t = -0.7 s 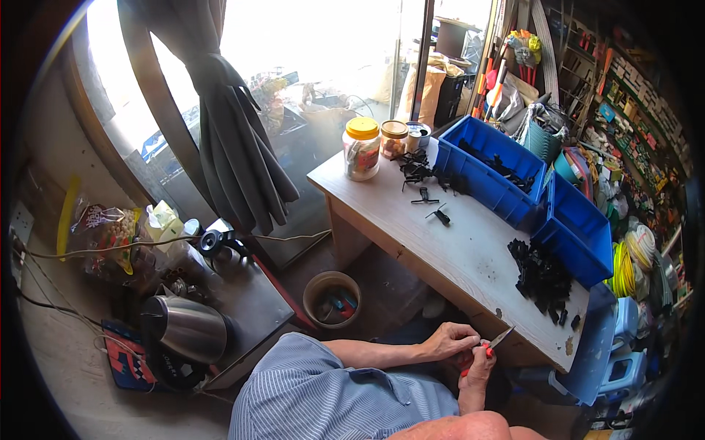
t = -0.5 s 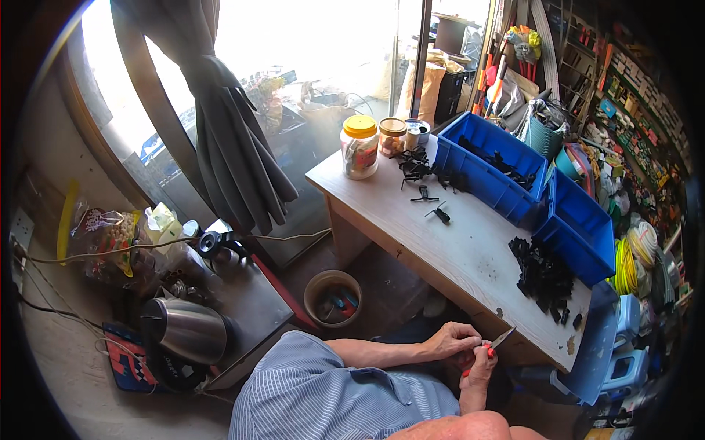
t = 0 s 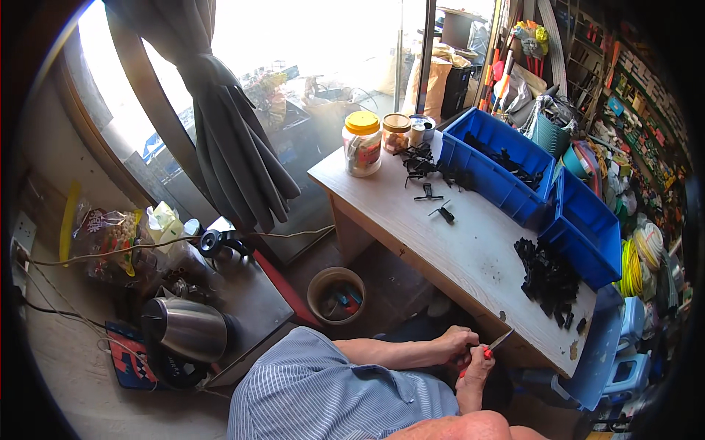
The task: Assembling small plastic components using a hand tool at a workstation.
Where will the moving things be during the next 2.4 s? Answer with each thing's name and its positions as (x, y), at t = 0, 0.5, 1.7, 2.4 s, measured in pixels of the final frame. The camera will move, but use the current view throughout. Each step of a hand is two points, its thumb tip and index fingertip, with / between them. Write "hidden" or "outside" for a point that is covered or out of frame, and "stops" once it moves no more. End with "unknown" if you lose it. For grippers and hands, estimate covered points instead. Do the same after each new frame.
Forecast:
left hand: (478, 339)/(476, 342) (474, 337)/(482, 333) (481, 313)/(483, 306) (490, 322)/(491, 316)
right hand: (474, 347)/(474, 350) (485, 344)/(483, 346) (478, 337)/(471, 340) (465, 346)/(466, 339)

